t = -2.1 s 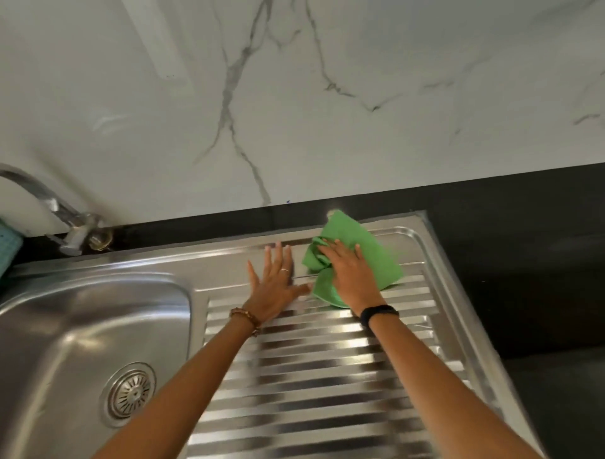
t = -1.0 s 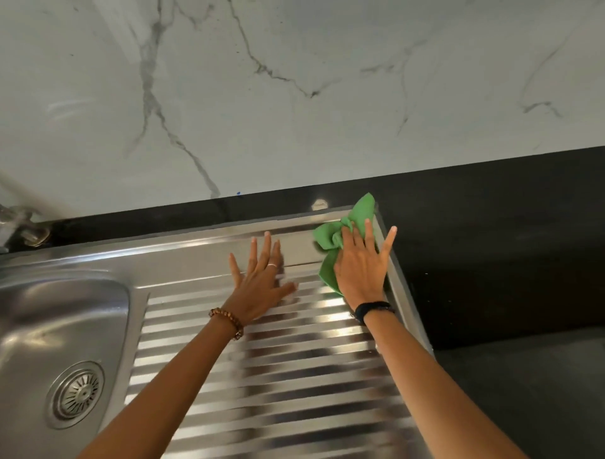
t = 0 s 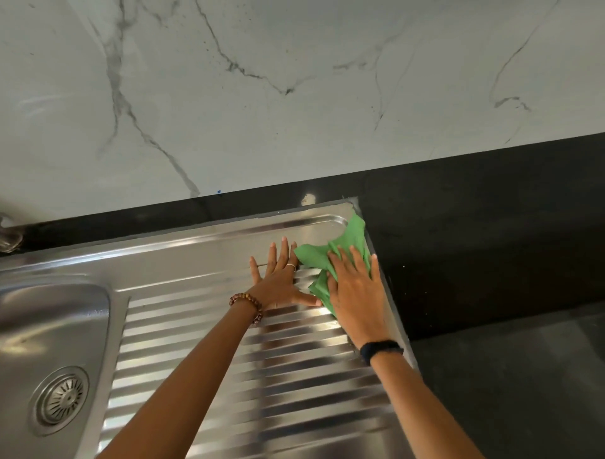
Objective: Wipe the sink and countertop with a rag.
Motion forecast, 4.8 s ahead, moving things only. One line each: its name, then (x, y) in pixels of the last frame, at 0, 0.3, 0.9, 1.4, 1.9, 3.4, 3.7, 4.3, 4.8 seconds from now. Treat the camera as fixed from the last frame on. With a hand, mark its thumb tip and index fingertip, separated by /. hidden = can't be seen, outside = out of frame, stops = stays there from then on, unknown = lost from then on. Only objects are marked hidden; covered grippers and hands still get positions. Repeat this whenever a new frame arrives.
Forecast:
green cleaning rag: (336, 261) (332, 235) (348, 306) (337, 270) (275, 288) (344, 289) (356, 307) (255, 321) (110, 332)
left hand: (321, 302)/(295, 242) (321, 303)/(294, 242) (319, 300)/(293, 240) (222, 343)/(198, 285) (137, 375)/(121, 339) (326, 408)/(282, 324) (323, 407)/(283, 325) (171, 411)/(100, 368) (165, 413)/(101, 365)
right hand: (329, 273)/(329, 247) (317, 232)/(338, 205) (338, 316)/(350, 281) (326, 266)/(340, 244) (255, 286)/(269, 262) (336, 294)/(338, 265) (344, 319)/(353, 288) (228, 324)/(241, 295) (83, 367)/(89, 343)

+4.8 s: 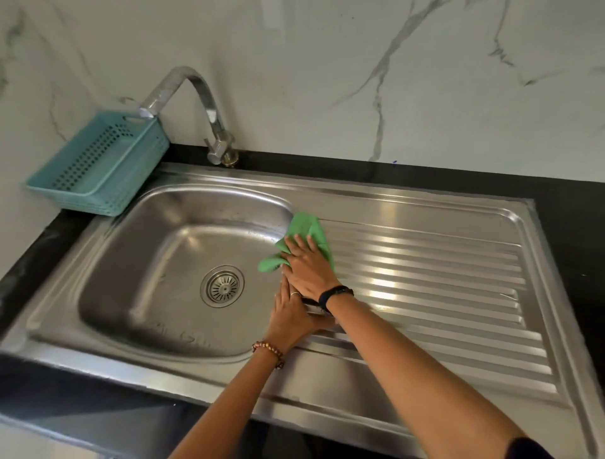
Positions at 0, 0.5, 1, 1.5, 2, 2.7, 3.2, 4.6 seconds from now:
green cleaning rag: (301, 244) (356, 262) (513, 301) (532, 351) (479, 303) (311, 271) (403, 304) (393, 303)
left hand: (338, 317)/(290, 266) (368, 318)/(318, 269) (487, 381)/(446, 300) (385, 336)/(347, 279) (331, 328)/(293, 279) (321, 328)/(297, 281) (418, 360)/(385, 299) (322, 346)/(284, 297)
right hand: (282, 262)/(281, 247) (345, 277)/(339, 254) (508, 295)/(505, 271) (518, 345)/(528, 317) (452, 302)/(464, 279) (299, 286)/(291, 263) (398, 308)/(388, 283) (372, 314)/(381, 288)

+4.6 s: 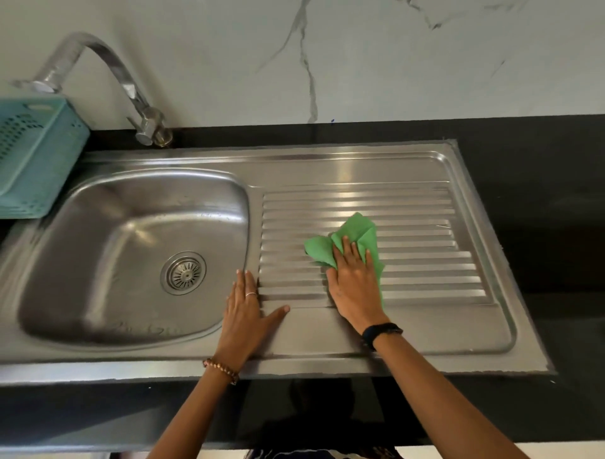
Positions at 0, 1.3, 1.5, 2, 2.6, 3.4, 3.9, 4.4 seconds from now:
green cleaning rag: (348, 250) (474, 268) (480, 282) (327, 272) (313, 288) (497, 320) (419, 294) (254, 292)
left hand: (289, 302)/(245, 266) (422, 328)/(395, 279) (380, 321)/(353, 277) (296, 332)/(246, 298) (332, 347)/(284, 303) (434, 358)/(416, 310) (341, 339)/(312, 297) (283, 363)/(206, 327)
right hand: (330, 263)/(335, 239) (468, 276)/(460, 252) (468, 293)/(470, 269) (312, 291)/(307, 264) (308, 315)/(296, 285) (492, 341)/(486, 310) (416, 325)/(407, 294) (248, 321)/(232, 297)

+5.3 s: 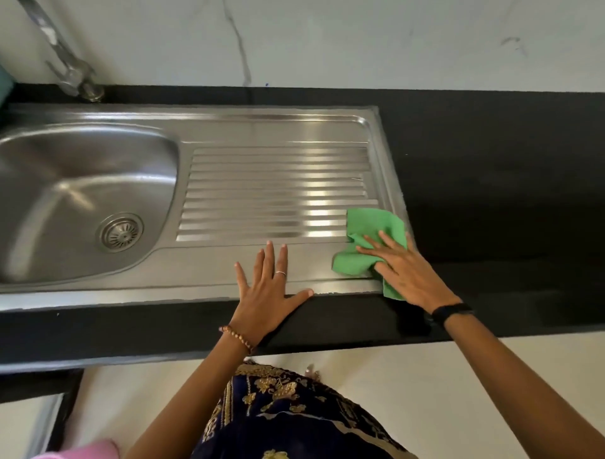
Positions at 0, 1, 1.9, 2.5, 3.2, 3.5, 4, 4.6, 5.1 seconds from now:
green cleaning rag: (372, 246) (364, 222) (356, 125) (374, 222) (307, 270) (211, 273) (213, 274) (39, 281) (76, 281)
left hand: (310, 286)/(282, 240) (306, 257)/(288, 214) (368, 234)/(337, 199) (329, 287)/(297, 253) (220, 279)/(204, 256) (164, 268)/(151, 248) (106, 282)/(107, 265) outside/(5, 254) outside/(10, 270)
right hand: (373, 260)/(356, 243) (372, 207)/(364, 203) (357, 144)/(359, 118) (368, 251)/(378, 217) (317, 280)/(303, 265) (222, 286)/(206, 273) (224, 298)/(208, 277) (59, 294)/(33, 279) (90, 292)/(69, 278)

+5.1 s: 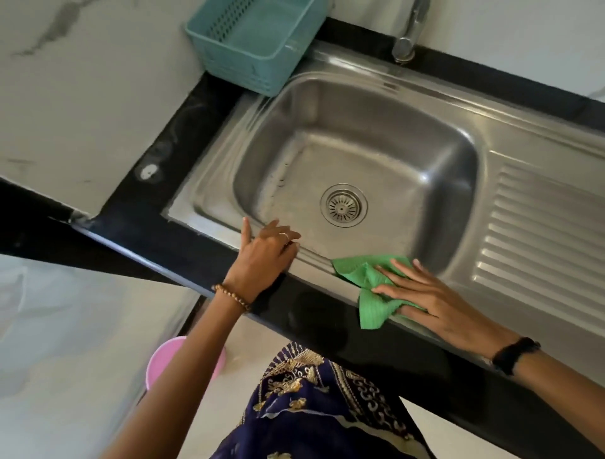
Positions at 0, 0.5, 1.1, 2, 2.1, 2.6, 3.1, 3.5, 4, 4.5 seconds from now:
green cleaning rag: (378, 286) (286, 243) (213, 201) (274, 119) (283, 111) (319, 56) (375, 78) (461, 138) (440, 237) (318, 234)
left hand: (296, 239)/(300, 232) (235, 205)/(237, 178) (203, 170)/(215, 156) (278, 68)/(280, 26) (277, 55)/(279, 13) (279, 69)/(284, 31) (297, 116)/(305, 69) (289, 197)/(302, 142) (266, 202)/(269, 137) (246, 162)/(260, 135)
right hand: (392, 307)/(371, 279) (297, 267)/(278, 245) (211, 217)/(198, 200) (249, 132)/(244, 130) (255, 129)/(251, 125) (310, 80)/(305, 50) (385, 118)/(374, 72) (458, 165)/(464, 129) (436, 249)/(450, 222) (311, 250)/(327, 218)

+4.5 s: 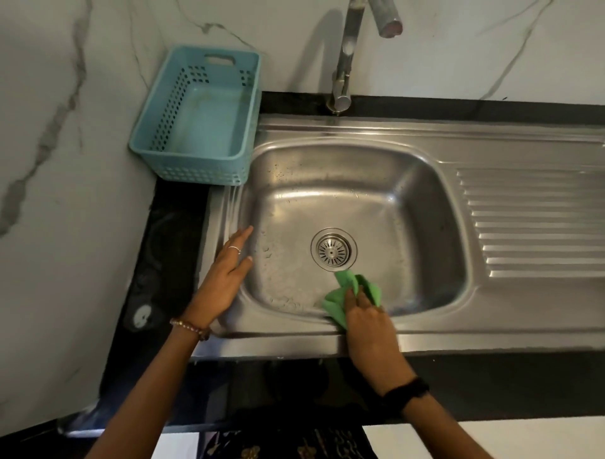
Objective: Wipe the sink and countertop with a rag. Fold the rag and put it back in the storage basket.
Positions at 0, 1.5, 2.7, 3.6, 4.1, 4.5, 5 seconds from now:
green cleaning rag: (352, 297) (389, 215) (399, 234) (388, 236) (386, 231) (364, 259) (344, 234)
left hand: (249, 257)/(251, 225) (328, 188)/(331, 178) (451, 219)/(421, 172) (356, 211)/(372, 200) (378, 227)/(371, 199) (359, 256)/(362, 238) (336, 238)/(315, 195)
right hand: (355, 317)/(351, 278) (455, 175)/(411, 181) (414, 172)/(368, 192) (407, 214)/(403, 194) (407, 199)/(414, 189) (376, 239)/(377, 222) (359, 221)/(346, 196)

